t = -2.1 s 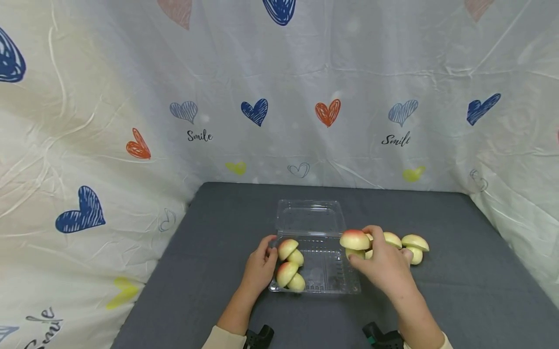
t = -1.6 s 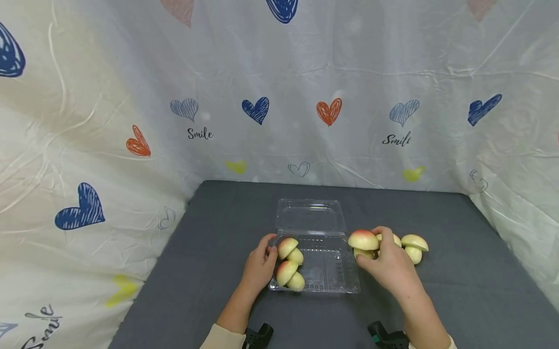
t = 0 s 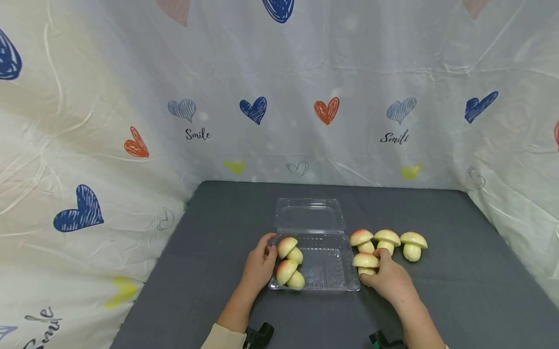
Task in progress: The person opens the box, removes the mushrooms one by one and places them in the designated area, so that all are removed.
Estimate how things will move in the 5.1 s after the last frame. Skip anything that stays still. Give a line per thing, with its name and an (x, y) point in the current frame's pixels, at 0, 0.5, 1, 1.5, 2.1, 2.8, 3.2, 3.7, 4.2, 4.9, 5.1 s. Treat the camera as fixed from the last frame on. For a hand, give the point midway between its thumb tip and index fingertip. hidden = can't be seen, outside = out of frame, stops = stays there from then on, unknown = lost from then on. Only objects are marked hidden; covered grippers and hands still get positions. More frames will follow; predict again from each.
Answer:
yellow toy mushroom with red-tipped cap: (290, 275) (290, 275) (290, 275) (290, 275) (290, 275) (290, 275) (289, 275) (289, 275) (293, 272) (303, 266) (312, 263)
right hand: (368, 264) (369, 263) (371, 254) (340, 251) (313, 262) (293, 271) (287, 272) (285, 271) (289, 270) (301, 261) (309, 259)

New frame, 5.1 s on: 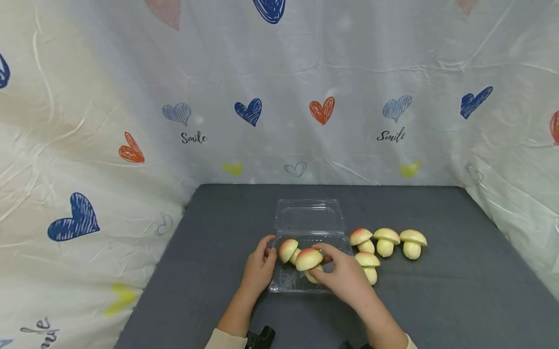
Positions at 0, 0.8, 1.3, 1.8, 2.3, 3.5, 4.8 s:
yellow toy mushroom with red-tipped cap: (311, 264) (336, 256) (351, 252) (361, 254) (369, 256) (393, 262) (391, 268)
right hand: (308, 260) (335, 249) (351, 246) (361, 248) (368, 251) (394, 254) (394, 262)

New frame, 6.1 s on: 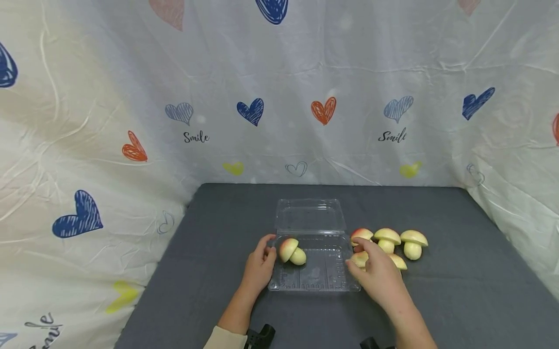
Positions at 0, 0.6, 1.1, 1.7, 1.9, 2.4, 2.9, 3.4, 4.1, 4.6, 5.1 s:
right hand: (348, 250) (326, 254) (315, 253) (302, 251) (296, 252) (291, 253) (293, 252) (292, 253) (292, 252) (296, 254) (301, 254)

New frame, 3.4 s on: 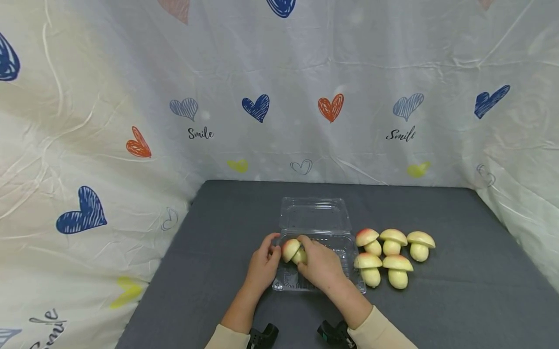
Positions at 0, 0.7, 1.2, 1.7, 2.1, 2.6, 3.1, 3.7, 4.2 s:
yellow toy mushroom with red-tipped cap: (294, 252) (294, 251) (298, 253) (303, 253) (307, 251) (312, 251) (316, 251) (325, 250) (334, 249)
right hand: (297, 253) (296, 252) (301, 253) (305, 253) (309, 250) (314, 249) (318, 250) (327, 250) (338, 250)

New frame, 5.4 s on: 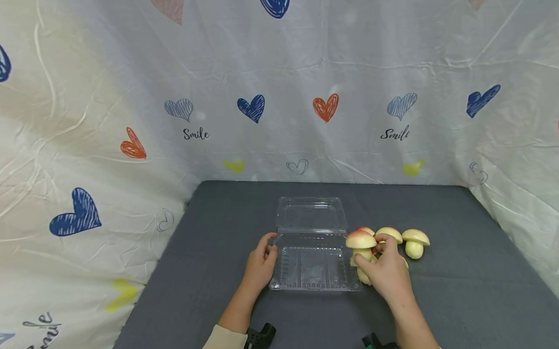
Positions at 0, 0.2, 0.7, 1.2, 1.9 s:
yellow toy mushroom with red-tipped cap: (362, 245) (367, 244) (383, 246) (404, 248) (428, 262)
right hand: (367, 246) (372, 246) (387, 247) (410, 249) (436, 262)

